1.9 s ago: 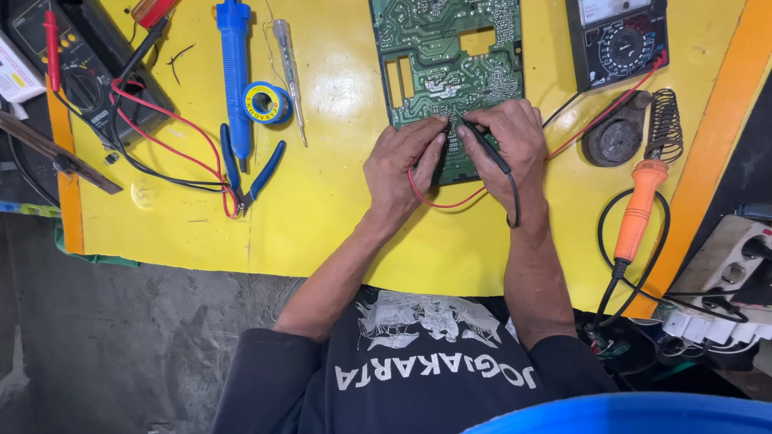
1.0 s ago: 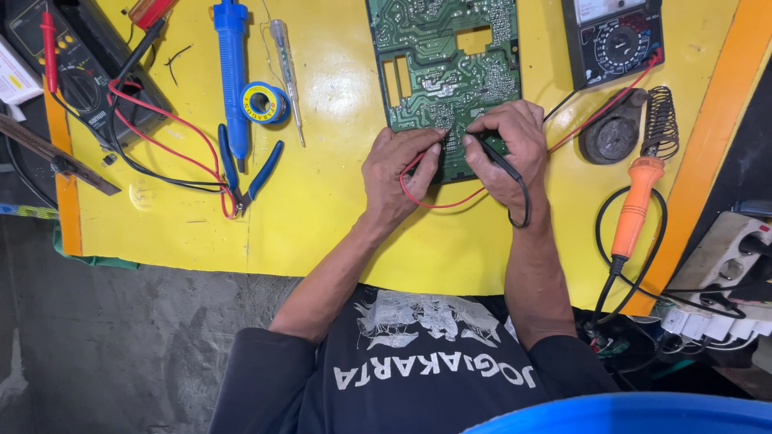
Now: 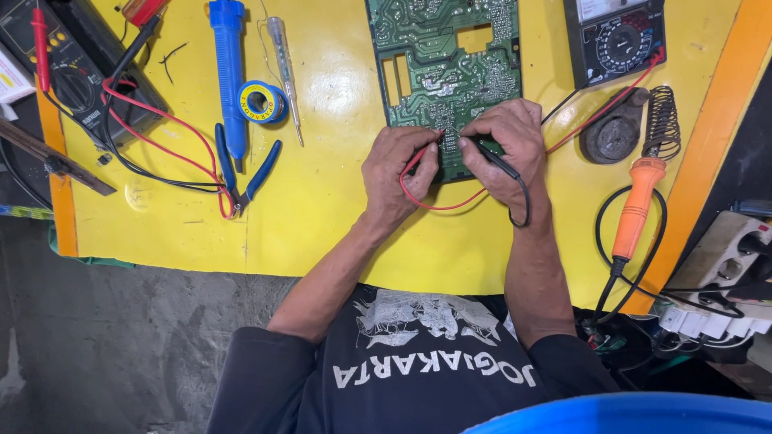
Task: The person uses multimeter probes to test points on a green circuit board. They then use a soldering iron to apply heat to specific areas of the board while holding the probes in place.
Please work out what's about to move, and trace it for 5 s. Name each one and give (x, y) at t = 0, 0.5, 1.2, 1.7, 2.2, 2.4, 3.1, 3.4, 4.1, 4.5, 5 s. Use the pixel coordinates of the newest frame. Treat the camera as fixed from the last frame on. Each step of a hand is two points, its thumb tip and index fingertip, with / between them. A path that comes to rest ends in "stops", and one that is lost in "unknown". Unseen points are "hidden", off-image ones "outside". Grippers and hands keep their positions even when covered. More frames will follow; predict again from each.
red multimeter probe: (419, 154) (415, 160) (415, 161) (415, 167) (414, 169) (414, 168) (411, 167) stops
left hand: (434, 145)/(439, 136) (431, 147)/(438, 142) (435, 148)/(441, 145) (436, 156)/(440, 157) (436, 160)/(440, 162) (436, 158)/(440, 160) (431, 159)/(435, 161) (432, 159)/(436, 161) (431, 155)/(436, 156) stops
right hand: (457, 136)/(464, 136) (461, 140)/(469, 142) (463, 140)/(470, 142) (465, 151)/(472, 153) (464, 151)/(471, 151) (460, 152)/(469, 154) (453, 149)/(461, 151) (454, 151)/(464, 153) (457, 145)/(462, 147) (454, 145)/(461, 146) (449, 147)/(456, 147)

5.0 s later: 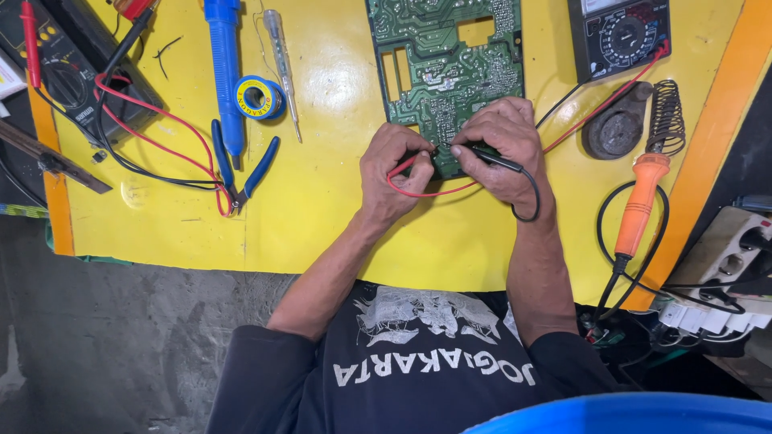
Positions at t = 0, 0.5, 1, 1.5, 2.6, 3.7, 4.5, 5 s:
left hand: (425, 151)/(431, 153) (424, 147)/(430, 147) (427, 146)/(433, 146) (426, 146)/(432, 146) (423, 143)/(431, 140) (426, 138)/(432, 131) (429, 140)/(436, 133) (423, 137)/(429, 130)
right hand: (449, 143)/(457, 143) (449, 143)/(458, 145) (449, 145)/(457, 145) (449, 139)/(455, 135) (448, 136)/(453, 130) (451, 133)/(455, 129) stops

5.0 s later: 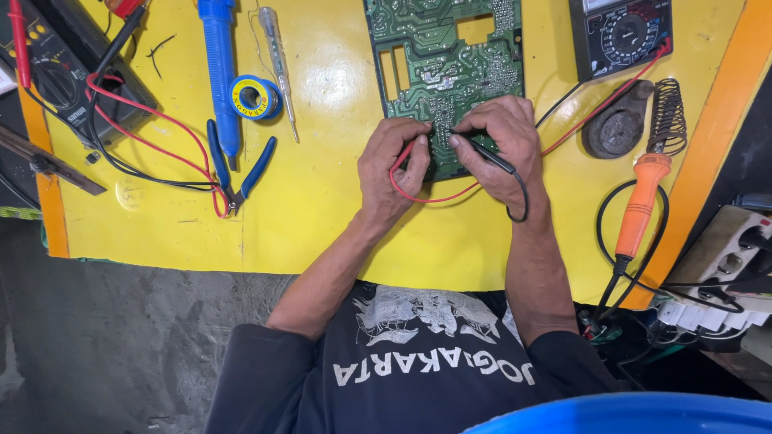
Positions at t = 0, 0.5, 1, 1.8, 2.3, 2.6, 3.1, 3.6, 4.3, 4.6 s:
right hand: (449, 133)/(459, 130) (450, 133)/(463, 124) (448, 130)/(458, 124) (450, 131)/(459, 123) (458, 120)/(467, 116) (456, 125)/(467, 123) (460, 125)/(469, 125) (456, 129)/(466, 129) (460, 135)/(469, 133) (461, 136)/(470, 133)

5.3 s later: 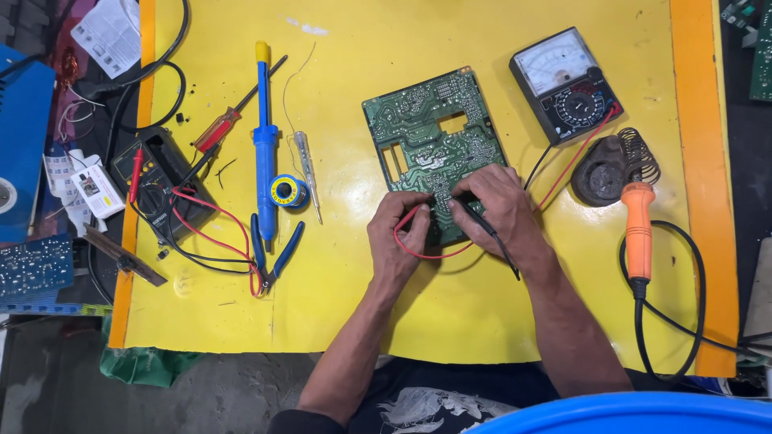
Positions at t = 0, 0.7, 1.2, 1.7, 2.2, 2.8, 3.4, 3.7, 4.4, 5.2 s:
red multimeter probe: (408, 216) (405, 218) (413, 187) (416, 194) (407, 189) (406, 191) (410, 192) (408, 192) (400, 183) (401, 183)
black multimeter probe: (478, 218) (474, 223) (486, 195) (485, 173) (501, 173) (487, 175) (486, 180) stops
large green circuit board with cutouts: (437, 153) (437, 153) (444, 142) (449, 141) (447, 137) (439, 138) stops
left hand: (424, 207)/(428, 197) (416, 208)/(421, 198) (431, 188)/(434, 177) (431, 190)/(436, 180) (423, 182)/(428, 171) (424, 182)/(428, 174) (427, 182)/(431, 174) (428, 185)/(431, 174) (415, 173)/(422, 160) (417, 174)/(422, 162)
right hand: (449, 201)/(457, 197) (440, 211)/(447, 204) (452, 184)/(457, 177) (453, 178)/(458, 171) (460, 170)/(460, 160) (444, 171)/(448, 166) (445, 172)/(450, 165) (447, 175)/(455, 170) stops

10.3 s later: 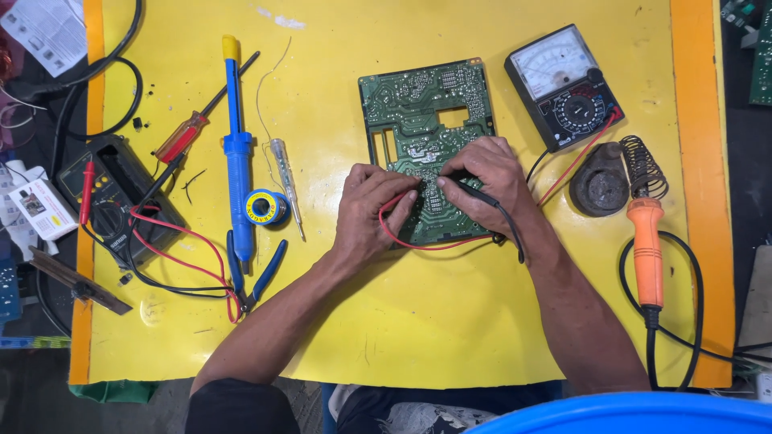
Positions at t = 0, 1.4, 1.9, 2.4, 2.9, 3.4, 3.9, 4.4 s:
black multimeter probe: (478, 194) (484, 204) (485, 203) (483, 202) (496, 195) (505, 190) (489, 208) (485, 210)
right hand: (438, 176)/(445, 174) (441, 191)/(451, 189) (443, 191)/(453, 192) (444, 189)/(453, 190) (458, 179)/(466, 182) (466, 173)/(477, 178) (446, 195)/(457, 198) (443, 200)/(453, 200)

